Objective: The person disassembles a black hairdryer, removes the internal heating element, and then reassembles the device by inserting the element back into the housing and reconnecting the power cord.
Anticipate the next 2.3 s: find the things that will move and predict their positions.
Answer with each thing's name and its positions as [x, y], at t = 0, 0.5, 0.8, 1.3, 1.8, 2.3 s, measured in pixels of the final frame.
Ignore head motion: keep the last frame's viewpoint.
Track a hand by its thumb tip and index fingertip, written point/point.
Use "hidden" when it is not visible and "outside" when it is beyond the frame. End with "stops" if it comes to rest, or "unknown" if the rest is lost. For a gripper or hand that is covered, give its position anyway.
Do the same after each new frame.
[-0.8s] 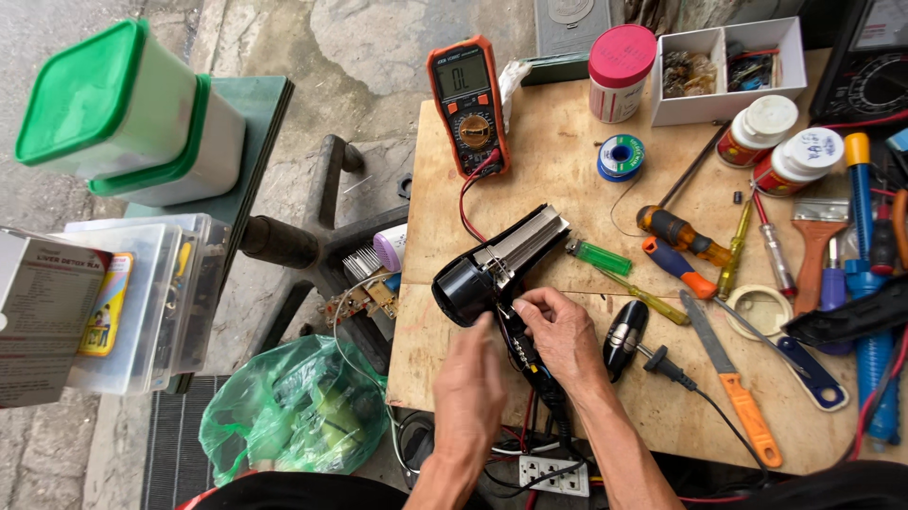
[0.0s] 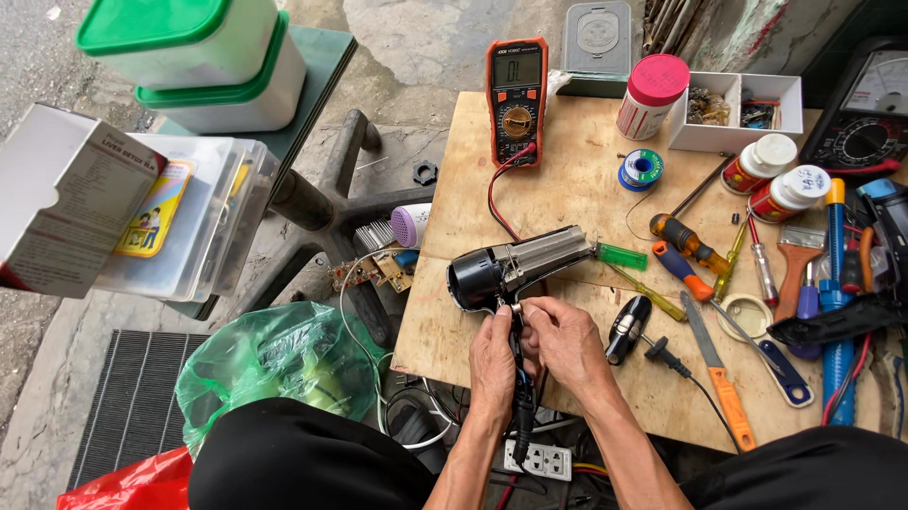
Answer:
black hairdryer with exposed heating element: [508, 276] [519, 311] [511, 321] [510, 331] [504, 330] [497, 337]
left hand: [509, 303]/[519, 329] [499, 348]/[545, 347] [493, 363]/[536, 366] [487, 379]/[529, 415] [495, 392]/[516, 395] [492, 391]/[512, 397]
right hand: [526, 310]/[513, 307] [557, 341]/[539, 343] [547, 370]/[537, 364] [523, 376]/[525, 371] [524, 381]/[524, 366] [516, 383]/[515, 379]

